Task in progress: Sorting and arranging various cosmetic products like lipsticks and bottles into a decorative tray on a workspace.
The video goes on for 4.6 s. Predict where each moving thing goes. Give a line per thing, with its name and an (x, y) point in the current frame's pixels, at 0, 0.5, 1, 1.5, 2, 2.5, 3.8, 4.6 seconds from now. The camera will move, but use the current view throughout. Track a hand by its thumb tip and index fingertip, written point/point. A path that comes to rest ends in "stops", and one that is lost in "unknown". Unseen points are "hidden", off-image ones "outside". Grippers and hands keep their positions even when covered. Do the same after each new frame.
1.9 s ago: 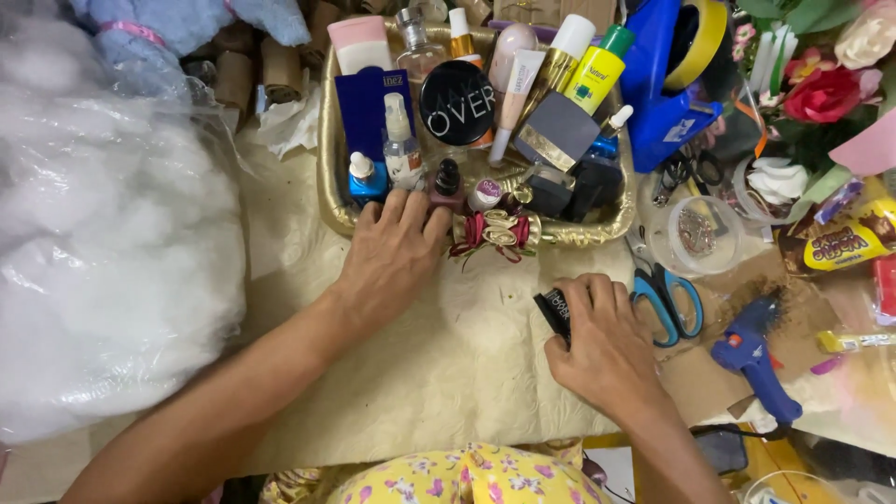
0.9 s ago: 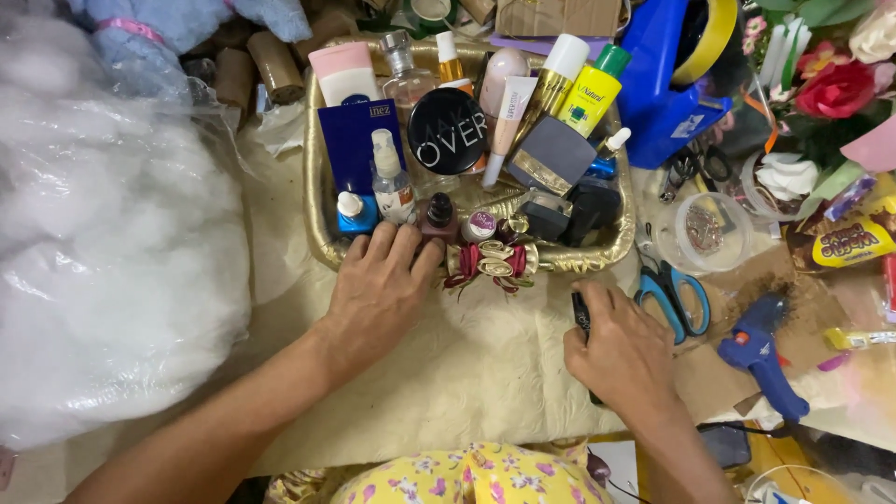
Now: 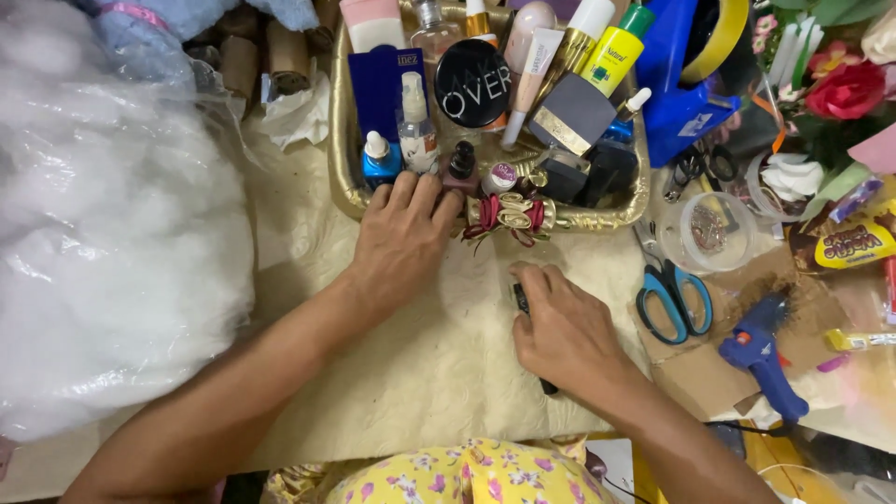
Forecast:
slim black makeup pen: (543, 378) (465, 374) (470, 369) (450, 345) stops
mauve Make Over lipstick with lettered black cap: hidden hidden (459, 302) (449, 279) (449, 279) (449, 279) (449, 279) hidden
coral lip gloss with plain black cap: hidden (449, 283) (484, 287) (481, 299) stops
left hand: (448, 211)/(450, 202) (444, 209)/(443, 199) (480, 396)/(481, 369) (464, 387)/(452, 346) (469, 379)/(450, 344) (468, 370)/(450, 343) (459, 354)/(469, 331) (489, 306)/(488, 259)
right hand: (522, 322)/(514, 281) (443, 297)/(448, 256) (494, 309)/(491, 269) (733, 105)/(749, 76) (710, 77)/(716, 114) (735, 83)/(734, 112) (701, 123)/(702, 144) (597, 260)/(583, 270)

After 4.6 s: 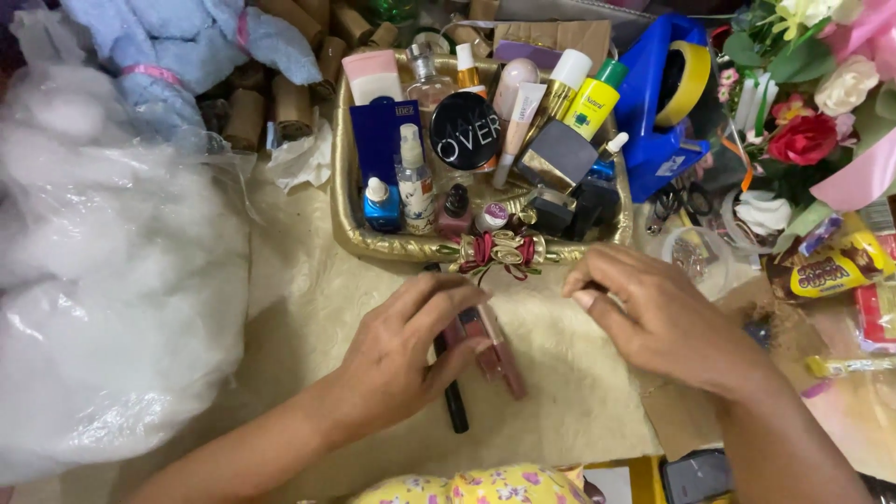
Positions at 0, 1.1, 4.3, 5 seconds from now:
left hand: (484, 338)/(483, 294) (470, 229)/(475, 198) outside/(310, 502) (499, 218)/(516, 210)
right hand: (584, 293)/(572, 302) (519, 234)/(525, 235) (507, 195)/(510, 205) (522, 208)/(543, 201)

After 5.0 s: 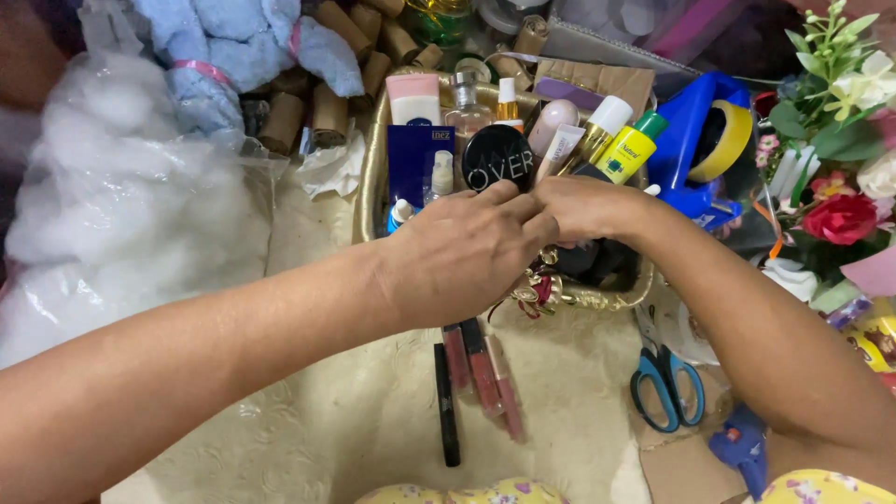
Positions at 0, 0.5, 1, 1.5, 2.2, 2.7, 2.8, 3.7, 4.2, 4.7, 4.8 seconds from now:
slim black makeup pen: (445, 405) (445, 405) (445, 405) (445, 405) (445, 405) (437, 393) (438, 385) (438, 381) (437, 377) (434, 373) (435, 367)
mauve Make Over lipstick with lettered black cap: (455, 346) (455, 346) (455, 346) (455, 346) (455, 346) (450, 367) stops
slim pink lip gloss with rose-gold cap: (505, 388) (505, 388) (505, 388) (505, 388) (505, 379) (504, 373) (504, 374) (502, 369) (505, 374) (498, 386) (498, 384)
left hand: (521, 247)/(539, 241) (459, 320)/(475, 279) (438, 371)/(446, 327) (445, 361)/(439, 302) (446, 372)/(443, 297) (444, 371)/(450, 312) (442, 360)/(447, 315) (440, 356)/(448, 317) (429, 343)/(447, 318) (440, 364)/(446, 314) (439, 356)/(446, 308)
right hand: (543, 237)/(564, 234) (545, 224)/(505, 234) (575, 220)/(521, 226) (513, 375)/(495, 334) (474, 364)/(480, 317) (488, 347)/(468, 311) (489, 341)/(466, 299) (493, 348)/(470, 290) (488, 351)/(478, 303) (473, 355)/(463, 309) (472, 354)/(462, 309)

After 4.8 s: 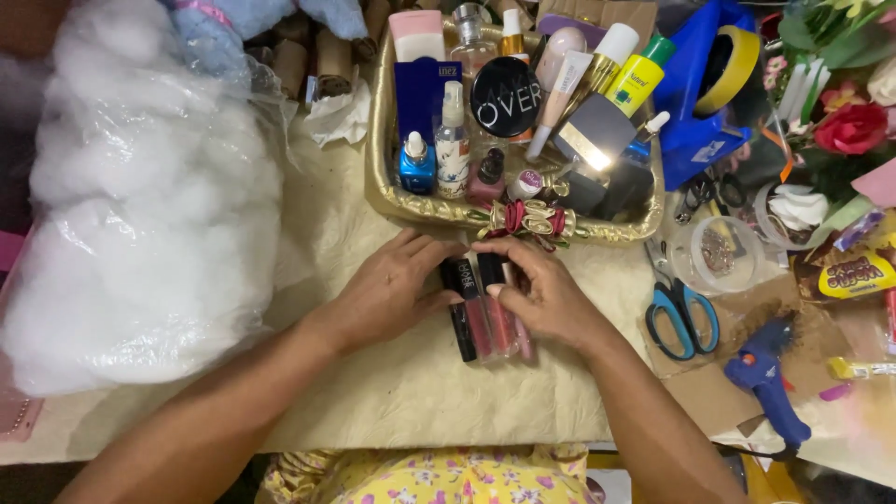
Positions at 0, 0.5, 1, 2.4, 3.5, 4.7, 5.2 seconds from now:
slim black makeup pen: (458, 309) (457, 308) (459, 301) (440, 308) (485, 294) (452, 286) (455, 288)
slim pink lip gloss with rose-gold cap: (521, 322) hidden hidden (522, 297) stops
left hand: (461, 299)/(465, 251) (459, 298)/(460, 250) (474, 308)/(471, 243) (431, 317)/(435, 275) (459, 302)/(467, 264) (445, 281)/(454, 273) (446, 280)/(456, 275)
right hand: (493, 296)/(480, 254) (489, 293)/(469, 247) (488, 286)/(468, 244) (649, 300)/(639, 254) (526, 317)/(513, 301) (727, 107)/(715, 118) (732, 137)/(720, 158)

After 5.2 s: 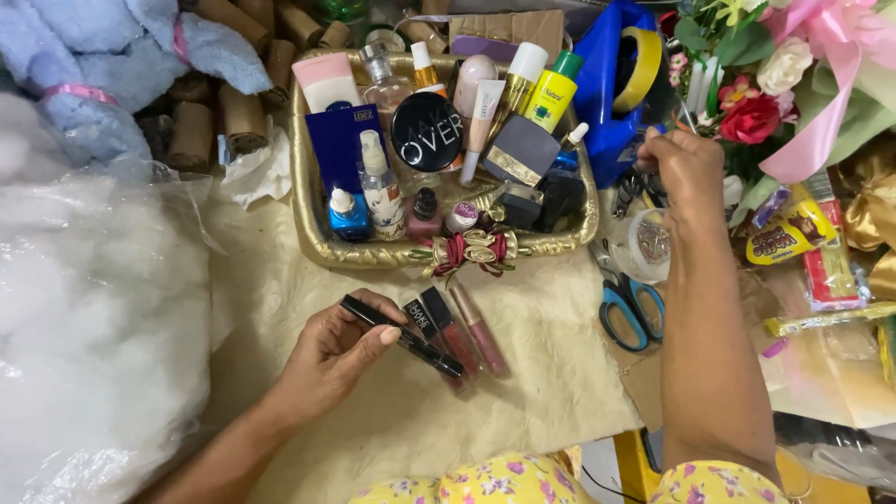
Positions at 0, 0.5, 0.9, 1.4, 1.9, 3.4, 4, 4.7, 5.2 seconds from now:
slim black makeup pen: (403, 336) (404, 336) (400, 331) (394, 316) (388, 316) (394, 318) (395, 318) (388, 317) (379, 324)
strip of clear tape: hidden hidden hidden (639, 160) (503, 275) (383, 313) (394, 312) (389, 318) hidden
left hand: (393, 331)/(403, 321) (396, 330)/(404, 321) (391, 327)/(402, 316) (379, 320)/(388, 293) (371, 322)/(375, 289) (384, 306)/(392, 292) (387, 309)/(393, 289) (390, 319)/(392, 295) (373, 312)/(373, 290)
right hand: (648, 133)/(640, 155) (637, 146)/(633, 158) (638, 146)/(634, 167) (639, 171)/(635, 182) (522, 281)/(505, 276) (396, 316)/(381, 309) (401, 316)/(377, 273) (402, 333)/(397, 257) (504, 306)/(443, 234)

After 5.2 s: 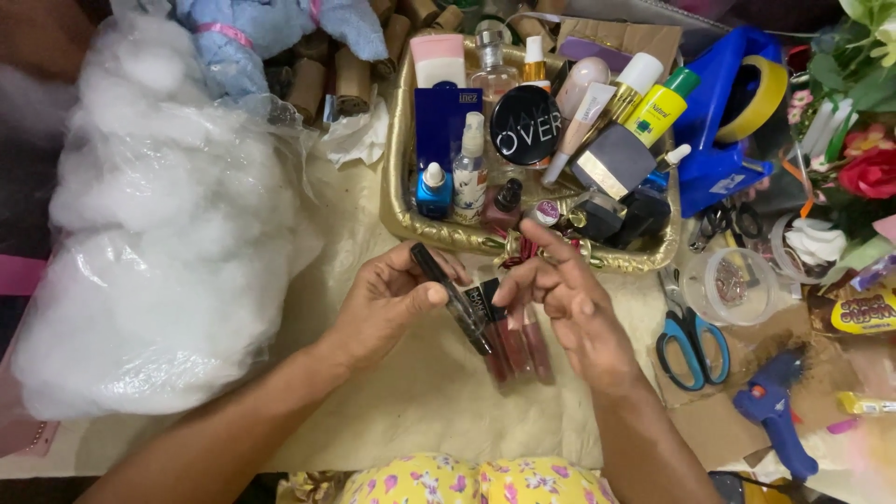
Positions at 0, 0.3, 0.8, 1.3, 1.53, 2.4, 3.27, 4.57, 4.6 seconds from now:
slim black makeup pen: (452, 300) (449, 290) (445, 283) (441, 282) (443, 281) (429, 288) (459, 297) (463, 286) (465, 286)
left hand: (451, 287)/(451, 267) (442, 283)/(447, 272) (445, 271)/(442, 254) (443, 269)/(441, 253) (438, 265)/(440, 252) (409, 254)/(429, 251) (456, 307)/(478, 265) (454, 273)/(482, 261) (456, 273)/(483, 261)
right hand: (588, 307)/(531, 226) (616, 276)/(578, 199) (647, 259)/(592, 214) (650, 258)/(597, 206) (620, 274)/(556, 230) (585, 308)/(521, 259) (481, 330)/(462, 343) unknown

